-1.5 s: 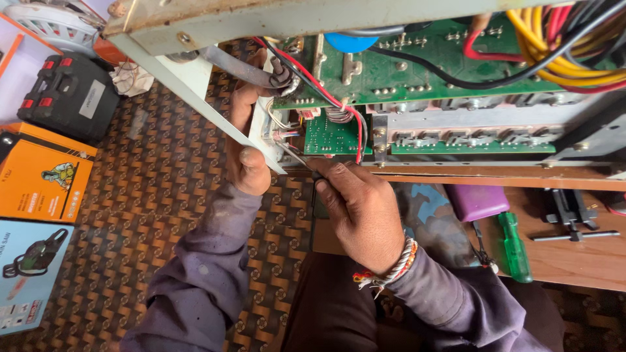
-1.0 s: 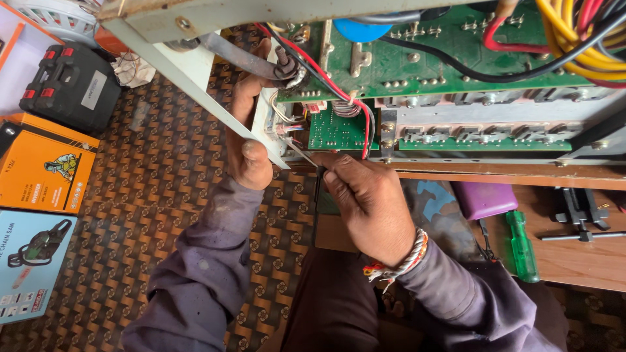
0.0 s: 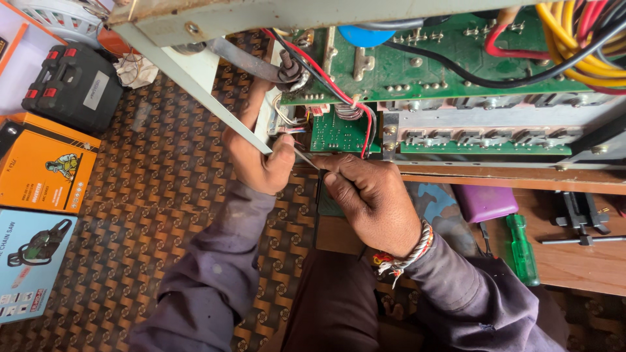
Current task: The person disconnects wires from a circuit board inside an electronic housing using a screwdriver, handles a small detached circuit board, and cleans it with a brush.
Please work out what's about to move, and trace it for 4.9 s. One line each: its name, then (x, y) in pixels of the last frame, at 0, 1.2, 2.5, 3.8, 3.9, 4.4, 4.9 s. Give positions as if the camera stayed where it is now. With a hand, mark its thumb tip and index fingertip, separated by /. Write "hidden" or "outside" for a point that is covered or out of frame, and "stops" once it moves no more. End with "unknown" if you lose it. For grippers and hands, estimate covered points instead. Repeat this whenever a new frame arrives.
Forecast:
black-handled screwdriver: (321, 172) (320, 171) (322, 169) (311, 176) (310, 177) (315, 175) (291, 185)
left hand: (289, 134)/(264, 72) (274, 131)/(270, 79) (274, 141)/(264, 87) (283, 147)/(264, 86) (282, 148)/(266, 86) (283, 150)/(266, 86) (282, 143)/(265, 85)
right hand: (331, 176)/(315, 163) (328, 172)/(311, 158) (330, 178)/(314, 157) (313, 187)/(297, 160) (311, 188)/(300, 159) (316, 188)/(299, 158) (287, 195)/(288, 161)

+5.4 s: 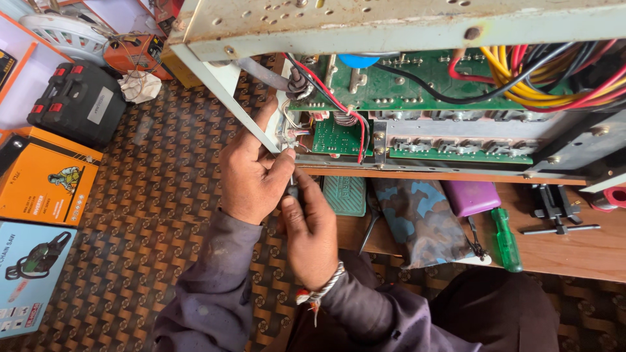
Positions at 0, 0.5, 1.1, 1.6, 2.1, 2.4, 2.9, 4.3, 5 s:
black-handled screwdriver: (292, 189) (290, 189) (333, 215) (306, 150) (317, 150) (319, 153) (323, 151) (333, 194) (328, 227)
small circuit board with white display: (289, 135) (289, 135) (289, 135) hidden hidden hidden hidden (298, 171) (296, 176)
left hand: (287, 150)/(275, 99) (286, 149)/(275, 99) (290, 151)/(267, 98) (287, 157)/(270, 120) (290, 160)/(270, 123) (287, 164)/(260, 121) (290, 164)/(264, 122) (306, 186)/(296, 195) (304, 185)/(283, 173)
right hand: (285, 199)/(290, 166) (282, 200)/(284, 168) (315, 214)/(323, 210) (299, 169)/(297, 124) (303, 171)/(292, 129) (307, 173)/(298, 124) (311, 173)/(304, 149) (329, 199)/(316, 190) (330, 234)/(316, 217)

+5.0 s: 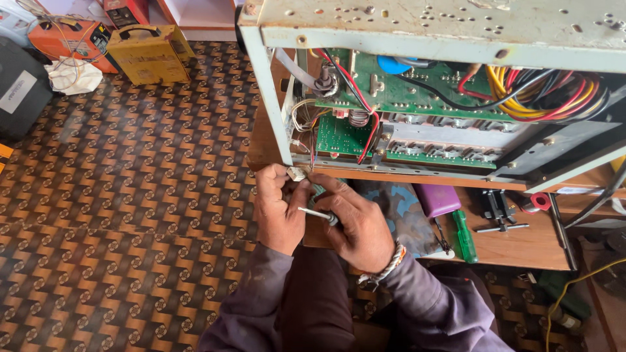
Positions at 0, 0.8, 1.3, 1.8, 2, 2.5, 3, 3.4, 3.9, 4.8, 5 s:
black-handled screwdriver: (331, 218) (346, 190) (329, 181) (320, 174) (316, 173) (312, 172) (325, 204) (326, 206) (321, 209) (328, 209) (331, 207)
small circuit board with white display: (295, 174) (297, 171) (288, 170) (284, 172) (283, 172) (281, 169) (283, 171) stops
left hand: (304, 182)/(288, 169) (305, 180)/(291, 170) (295, 171)/(291, 167) (287, 174)/(277, 166) (287, 174)/(277, 165) (288, 172)/(276, 164) (281, 168)/(272, 160) (284, 168)/(273, 160) (288, 171)/(274, 164) (292, 173)/(276, 162) (293, 173)/(278, 162)
right hand: (330, 226)/(322, 208) (329, 189)/(330, 171) (317, 182)/(315, 160) (307, 178)/(302, 156) (304, 174)/(301, 159) (301, 170)/(303, 159) (327, 212)/(320, 191) (329, 211)/(322, 190) (323, 214)/(318, 197) (330, 215)/(323, 197) (335, 214)/(328, 198)

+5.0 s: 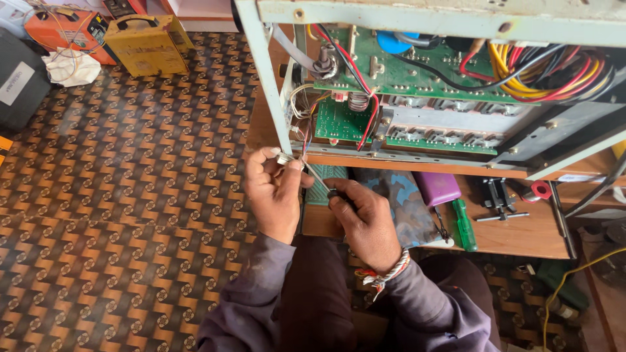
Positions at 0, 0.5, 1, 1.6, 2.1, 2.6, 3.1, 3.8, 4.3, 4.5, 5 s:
black-handled screwdriver: (332, 194) (337, 187) (335, 192) (347, 193) (338, 186) (336, 183) (331, 177) (336, 177) stops
left hand: (294, 160)/(278, 148) (307, 165)/(282, 150) (306, 163)/(281, 153) (285, 159)/(278, 151) (296, 163)/(280, 146) (291, 158)/(289, 159) (285, 160)/(294, 157) (302, 161)/(298, 154) (303, 166)/(294, 151) stops
right hand: (336, 200)/(328, 184) (341, 193)/(333, 176) (334, 194)/(327, 171) (351, 198)/(346, 186) (337, 190)/(337, 177) (334, 186)/(331, 174) (334, 179)/(326, 167) (337, 180)/(330, 168) (338, 184)/(335, 169) stops

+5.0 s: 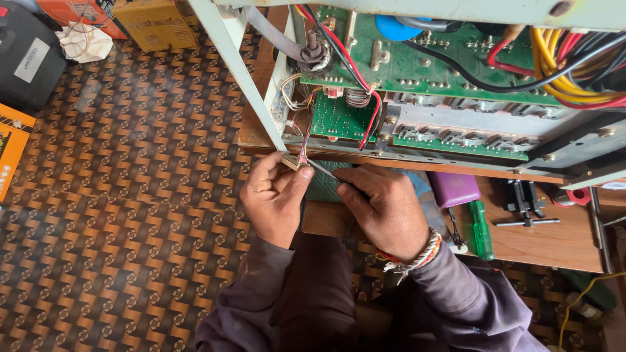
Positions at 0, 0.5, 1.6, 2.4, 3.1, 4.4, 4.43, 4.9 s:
black-handled screwdriver: (342, 182) (339, 185) (330, 192) (327, 187) (357, 196) (346, 186) (345, 186) (351, 183)
small circuit board with white display: (292, 163) (292, 165) (293, 163) (293, 162) (303, 153) (297, 163) stops
left hand: (304, 169)/(289, 151) (310, 168)/(284, 152) (310, 165)/(287, 152) (306, 166)/(284, 153) (325, 161)/(293, 148) (310, 173)/(285, 152) stops
right hand: (340, 188)/(337, 173) (337, 189)/(332, 175) (330, 197)/(325, 173) (326, 200)/(324, 176) (351, 198)/(354, 183) (350, 195)/(346, 180) (350, 195)/(345, 180) (349, 185)/(346, 175)

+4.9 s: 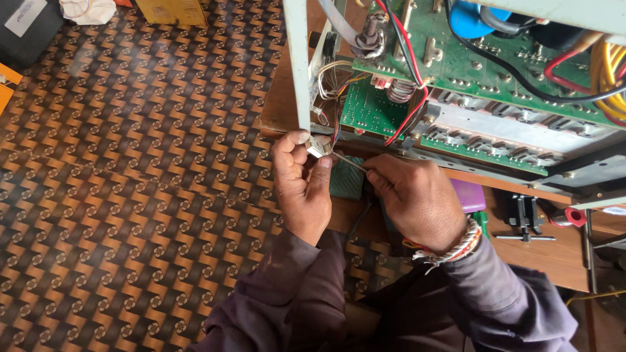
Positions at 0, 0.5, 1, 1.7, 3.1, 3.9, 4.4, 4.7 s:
black-handled screwdriver: (370, 173) (368, 166) (360, 175) (358, 184) (369, 171) (352, 158) (357, 162) (358, 162)
small circuit board with white display: (318, 147) (319, 146) (315, 148) (319, 149) (311, 149) (306, 151) (311, 153) (311, 154)
right hand: (368, 175)/(365, 165) (364, 170)/(365, 165) (364, 181)/(359, 175) (367, 189)/(360, 171) (348, 163)/(344, 163) (326, 152)/(326, 149) (332, 153)/(329, 149) (333, 151)/(329, 149)

